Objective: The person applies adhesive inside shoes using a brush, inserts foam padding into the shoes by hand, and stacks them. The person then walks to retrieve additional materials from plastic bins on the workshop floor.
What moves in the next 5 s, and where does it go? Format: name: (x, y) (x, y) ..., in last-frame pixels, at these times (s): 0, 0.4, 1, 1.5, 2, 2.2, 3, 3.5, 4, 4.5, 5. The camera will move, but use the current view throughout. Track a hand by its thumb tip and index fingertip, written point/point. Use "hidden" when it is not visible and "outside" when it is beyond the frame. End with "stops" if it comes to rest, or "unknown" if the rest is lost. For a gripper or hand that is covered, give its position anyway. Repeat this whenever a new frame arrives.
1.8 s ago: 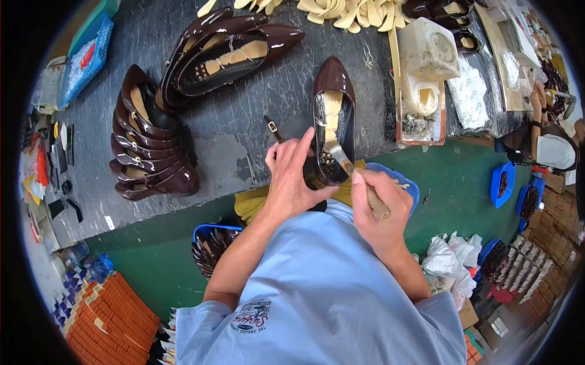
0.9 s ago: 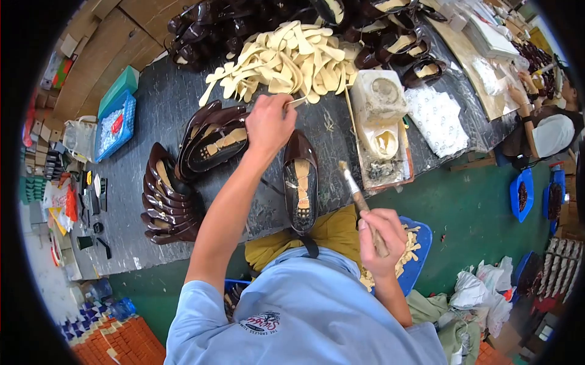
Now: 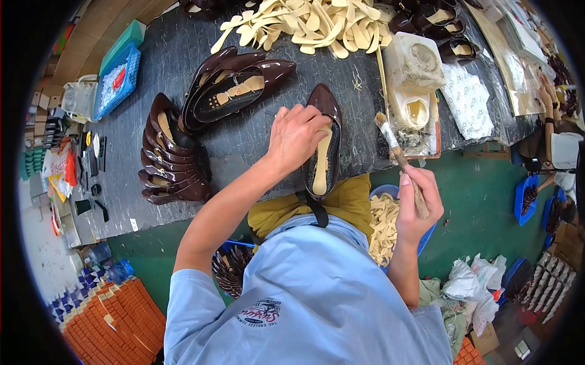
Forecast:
wooden-handled glue brush: (402, 164) (415, 163) (419, 157) (433, 157) (441, 168) (441, 178) (423, 158) (447, 156) (442, 127) (445, 123) (424, 130)
burgundy patent shoe: (324, 139) (324, 139) (324, 139) (322, 137) outside outside hidden hidden hidden hidden hidden
burgundy patent shoe: (239, 90) (239, 90) (239, 90) (239, 90) (239, 90) (239, 90) (253, 85) (306, 144) (306, 146) (309, 143) (313, 141)
beige foam pad: (322, 162) (322, 160) (323, 157) (323, 151) outside hidden hidden hidden hidden hidden hidden
left hand: (322, 134)/(321, 130) (314, 181)/(320, 152) (313, 183)/(317, 153) (331, 200)/(321, 183) outside outside (247, 78)/(244, 72) (299, 154)/(291, 146) (261, 145)/(234, 128) (309, 207)/(285, 147) (316, 203)/(289, 151)
right hand: (404, 180)/(407, 168) (416, 175)/(418, 164) (422, 176)/(424, 163) (446, 173)/(443, 160) (456, 179)/(450, 169) (453, 190)/(447, 178) (422, 166)/(428, 154) (458, 157)/(456, 152) (442, 126)/(442, 125) (454, 110)/(452, 119) (446, 124)/(437, 127)

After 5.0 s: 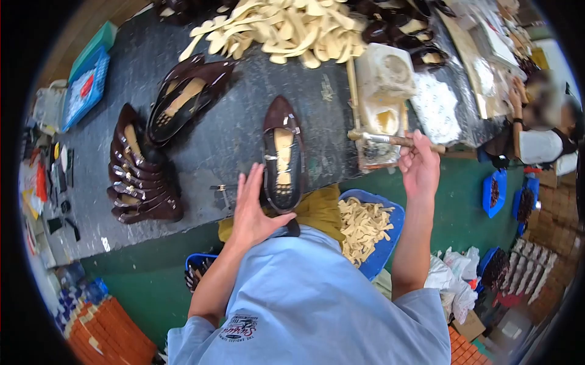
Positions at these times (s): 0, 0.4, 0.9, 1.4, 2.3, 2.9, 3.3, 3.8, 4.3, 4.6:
wooden-handled glue brush: (395, 141) (289, 164) (298, 197) (293, 186) (293, 186) (303, 201) (368, 189) (377, 178) (369, 177) (369, 177)
beige foam pad: hidden hidden hidden hidden hidden hidden hidden (276, 64) (286, 163) (284, 169)
left hand: (290, 216)/(260, 165) (290, 216)/(260, 165) (289, 215)/(258, 163) (291, 217)/(258, 162) (294, 213)/(260, 166) (271, 188)/(248, 143) (317, 46)/(308, 38) (258, 66)/(259, 59) (280, 196)/(288, 188) (280, 192)/(283, 178)
right hand: (417, 134)/(408, 137) (291, 175)/(293, 161) (300, 199)/(300, 193) (298, 190)/(287, 187) (294, 185)/(294, 183) (306, 213)/(303, 201) (366, 205)/(372, 195) (377, 193)/(382, 183) (372, 191)/(374, 180) (369, 191)/(373, 180)

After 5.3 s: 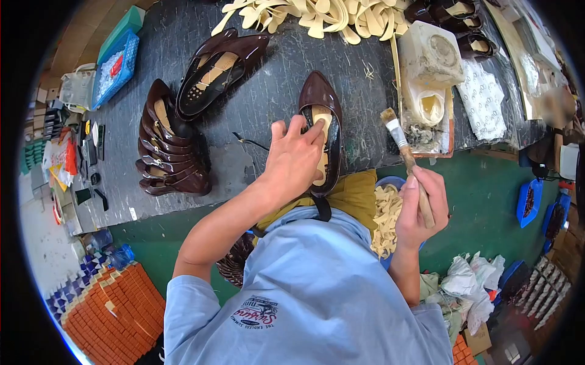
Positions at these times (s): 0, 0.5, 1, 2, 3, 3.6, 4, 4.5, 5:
wooden-handled glue brush: (410, 165) (412, 166) (432, 158) (455, 154) (459, 130) (459, 124) (464, 130) (433, 137) (323, 156)
burgundy patent shoe: (218, 74) (218, 74) (218, 74) (223, 66) (318, 142) (316, 141) (317, 140) (313, 136) (313, 135)
left hand: (313, 176)/(319, 135) (315, 178)/(317, 138) (325, 194)/(312, 175) (211, 79)/(216, 60) (318, 140)/(327, 132) (329, 138)/(351, 127) (323, 200)/(305, 166) (321, 200)/(287, 155) (319, 200)/(291, 155)
right hand: (410, 180)/(415, 168) (412, 181)/(417, 170) (431, 176)/(437, 166) (453, 170)/(460, 158) (459, 122)/(458, 123) (459, 117)/(459, 117) (473, 120)/(470, 125) (457, 130)/(445, 131) (324, 160)/(323, 150)

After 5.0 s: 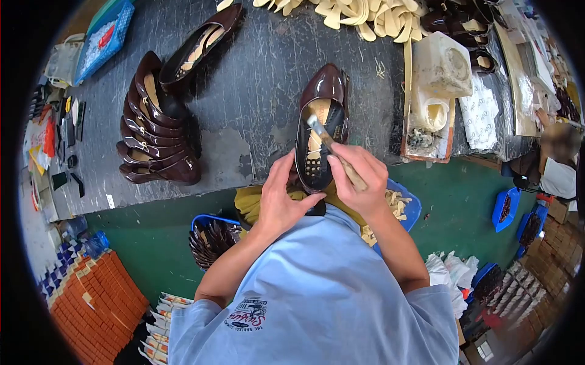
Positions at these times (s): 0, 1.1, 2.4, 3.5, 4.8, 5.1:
wooden-handled glue brush: (335, 151) (321, 130) (339, 180) (435, 147) (445, 172) (443, 176)
beige foam pad: hidden hidden hidden hidden (324, 175) (320, 147)
left hand: (320, 195)/(296, 147) (321, 195)/(296, 147) (321, 196)/(295, 149) (322, 189)/(292, 137) (321, 137)/(322, 132) (321, 118)/(322, 114)
right hand: (335, 156)/(337, 146) (330, 162)/(322, 143) (333, 174)/(339, 182) (458, 169)/(451, 155) (465, 187)/(456, 174) (462, 191)/(454, 178)

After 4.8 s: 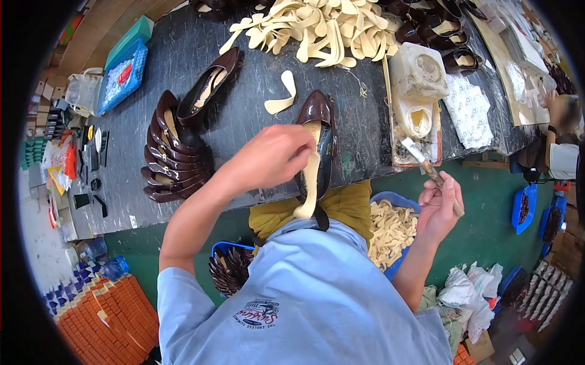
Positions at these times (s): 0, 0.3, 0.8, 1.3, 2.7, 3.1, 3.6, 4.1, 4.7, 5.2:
wooden-handled glue brush: (430, 171) (428, 175) (426, 171) (426, 172) (450, 177) (441, 174) (439, 160) (452, 154) (451, 128) (444, 141)
burgundy patent shoe: (318, 148) (318, 148) (318, 148) (318, 148) outside hidden hidden hidden hidden hidden
burgundy patent shoe: (209, 87) (209, 87) (209, 87) (209, 87) (209, 87) (209, 87) (216, 81) (300, 157) stops
beige foam pad: (311, 184) (313, 164) (312, 163) (312, 163) outside hidden hidden hidden hidden hidden
left hand: (305, 153)/(307, 149) (311, 139)/(312, 136) (310, 175)/(312, 153) (307, 189)/(305, 159) (307, 15)/(286, 1) (288, 41)/(282, 19) (200, 90)/(197, 85) (283, 171)/(271, 146) (308, 164)/(320, 154) (328, 159)/(344, 145)
right hand: (451, 181)/(442, 171) (449, 186)/(440, 175) (448, 181)/(438, 171) (449, 182)/(438, 172) (467, 186)/(457, 178) (465, 189)/(454, 179) (441, 172)/(445, 158) (451, 149)/(450, 145) (456, 122)/(453, 126) (463, 134)/(455, 134)

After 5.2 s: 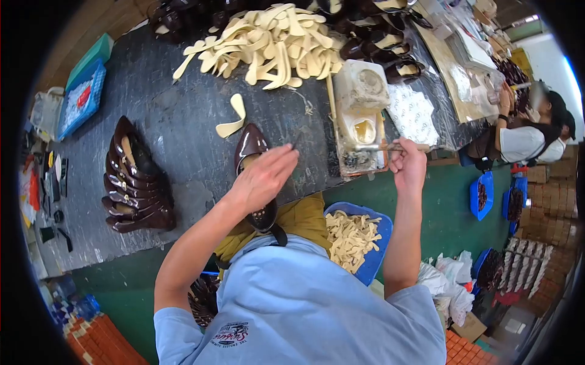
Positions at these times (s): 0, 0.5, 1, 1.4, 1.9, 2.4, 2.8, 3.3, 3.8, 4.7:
wooden-handled glue brush: (388, 147) (283, 191) (275, 204) (264, 209) (254, 176) (270, 220) (284, 199) (339, 185) (349, 179) (357, 175)
beige foam pad: (236, 120) (236, 120) (236, 120) (236, 120) (236, 120) (236, 120) (236, 120) (240, 218) (259, 200) (258, 194)
left hand: (279, 177)/(293, 162) (254, 228)/(225, 189) (268, 235)/(236, 197) (269, 234)/(238, 196) (269, 234)/(240, 198) (269, 233)/(239, 198) (226, 171)/(207, 156) (224, 211)/(225, 207) (251, 173)/(252, 170) (257, 216)/(251, 186)
right hand: (407, 138)/(398, 140) (288, 194)/(286, 185) (272, 203)/(274, 204) (266, 211)/(260, 210) (253, 188)/(252, 179) (270, 222)/(268, 217) (290, 213)/(283, 204) (348, 196)/(346, 186) (361, 192)/(359, 182) (369, 190)/(366, 177)

